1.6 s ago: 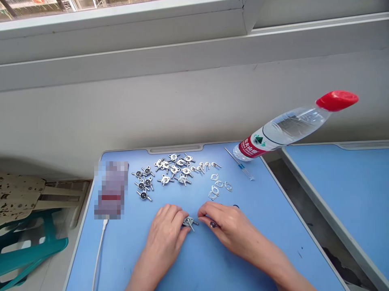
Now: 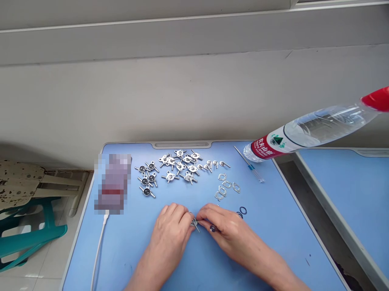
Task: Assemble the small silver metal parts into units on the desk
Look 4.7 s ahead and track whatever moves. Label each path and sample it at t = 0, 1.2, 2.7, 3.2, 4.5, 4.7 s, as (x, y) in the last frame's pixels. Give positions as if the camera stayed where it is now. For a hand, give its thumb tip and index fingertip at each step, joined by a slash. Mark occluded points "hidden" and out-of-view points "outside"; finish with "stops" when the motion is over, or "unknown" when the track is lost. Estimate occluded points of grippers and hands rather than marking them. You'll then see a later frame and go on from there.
small purple screwdriver: (210, 227) (212, 216) (221, 219) (216, 219) (210, 228) (211, 228)
right hand: (205, 218)/(198, 227) (202, 219)/(202, 220) (208, 215)/(212, 228) (208, 218)/(204, 216) (219, 230)/(199, 221) (219, 228)/(204, 222)

